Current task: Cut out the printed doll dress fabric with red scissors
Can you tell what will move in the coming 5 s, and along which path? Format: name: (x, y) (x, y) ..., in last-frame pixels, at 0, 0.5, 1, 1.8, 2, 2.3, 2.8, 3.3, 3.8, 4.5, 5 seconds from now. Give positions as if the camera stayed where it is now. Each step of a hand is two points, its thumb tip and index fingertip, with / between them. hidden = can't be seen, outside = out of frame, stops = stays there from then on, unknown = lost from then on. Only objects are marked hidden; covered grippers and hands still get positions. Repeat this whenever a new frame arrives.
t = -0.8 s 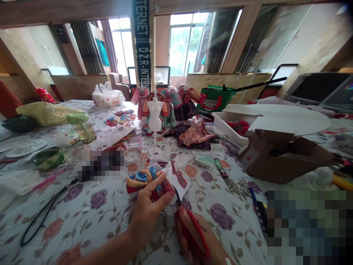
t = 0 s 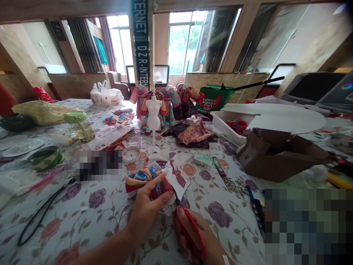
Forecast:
left hand: (171, 190)/(166, 172) (171, 190)/(165, 172) (166, 184)/(164, 172) (169, 191)/(166, 174) stops

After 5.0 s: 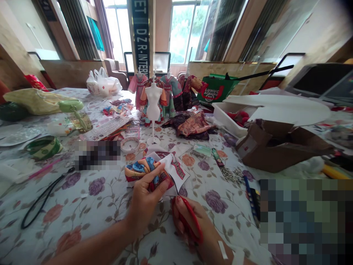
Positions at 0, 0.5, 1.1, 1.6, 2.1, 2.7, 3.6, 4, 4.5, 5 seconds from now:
red-handled scissors: (184, 211) (184, 212) (184, 212) (184, 211) (184, 212) (184, 211) (187, 197) (200, 183) (213, 174) (223, 174)
printed doll dress fabric: (156, 171) (156, 171) (156, 171) (156, 171) (156, 171) (156, 171) (151, 165) (157, 178) (168, 188) (179, 207)
left hand: (168, 179)/(163, 163) (169, 180)/(164, 164) (169, 180)/(164, 163) (168, 179)/(163, 163) (168, 179)/(162, 163) (169, 181)/(164, 164) (152, 161)/(144, 146) (173, 191)/(172, 166) (199, 249)/(196, 188) (154, 155)/(149, 148)
right hand: (173, 193)/(175, 216) (175, 193)/(176, 216) (174, 193)/(177, 217) (174, 194)/(177, 217) (174, 194)/(176, 216) (174, 195)/(176, 215) (176, 188)/(172, 209) (185, 180)/(184, 183) (197, 175)/(204, 175) (205, 180)/(211, 176)

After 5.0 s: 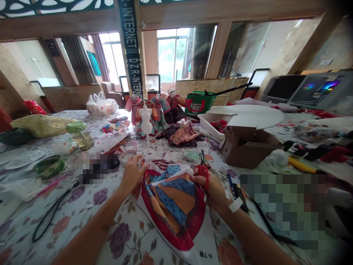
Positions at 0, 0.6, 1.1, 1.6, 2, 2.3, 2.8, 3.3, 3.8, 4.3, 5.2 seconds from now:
red-handled scissors: (203, 171) (199, 170) (192, 185) (199, 177) (191, 191) (188, 191) (190, 186) (194, 179) (185, 186) (192, 175) (183, 188)
printed doll dress fabric: (173, 204) (164, 198) (161, 210) (159, 208) (153, 214) (156, 214) (155, 216) (156, 213) (152, 214) stops
left hand: (149, 163)/(145, 157) (137, 165)/(137, 151) (171, 172)/(170, 170) (157, 155)/(150, 163) (128, 173)/(129, 170) (170, 179)/(168, 173) (165, 168)/(165, 182) unknown
right hand: (190, 177)/(196, 174) (190, 177)/(194, 172) (187, 196)/(188, 188) (194, 186)/(195, 178) (189, 202)/(189, 192) (187, 204)/(186, 194) (188, 201)/(187, 191) (186, 190)/(189, 181) (175, 192)/(175, 192) (181, 179)/(186, 179) (172, 198)/(178, 190)

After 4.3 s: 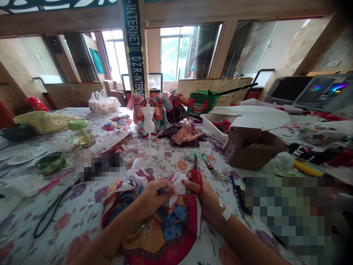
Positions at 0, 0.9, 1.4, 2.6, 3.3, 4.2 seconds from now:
red-handled scissors: (195, 176) (185, 189) (190, 183) (179, 190) (180, 198) (183, 202)
printed doll dress fabric: (154, 217) (153, 217) (153, 218) (143, 209) (142, 211) (141, 200)
left hand: (175, 194)/(177, 191) (176, 198)/(176, 175) (163, 189)/(169, 193) (168, 188)/(170, 187) (168, 188)/(169, 183) (164, 185)/(165, 177)
right hand: (183, 180)/(189, 180) (174, 198)/(180, 191) (177, 187)/(185, 188) (167, 195)/(175, 193) (167, 203)/(178, 200) (173, 205)/(185, 213)

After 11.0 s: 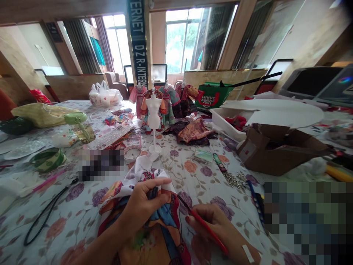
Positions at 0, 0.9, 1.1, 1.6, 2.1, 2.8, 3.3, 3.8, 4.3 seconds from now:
red-handled scissors: (196, 217) (199, 219) (198, 222) (198, 222) (200, 224) (198, 222) stops
printed doll dress fabric: (147, 217) (144, 220) (145, 222) stops
left hand: (171, 195)/(171, 181) (173, 205)/(176, 187) (173, 208)/(178, 189) (174, 210)/(178, 191) (176, 212)/(180, 193) (176, 210)/(179, 191) (175, 210)/(178, 189) stops
right hand: (183, 219)/(201, 232) (185, 222)/(203, 236) (185, 226)/(200, 238) (187, 226)/(198, 239) (188, 231)/(199, 240) (185, 228)/(201, 239) stops

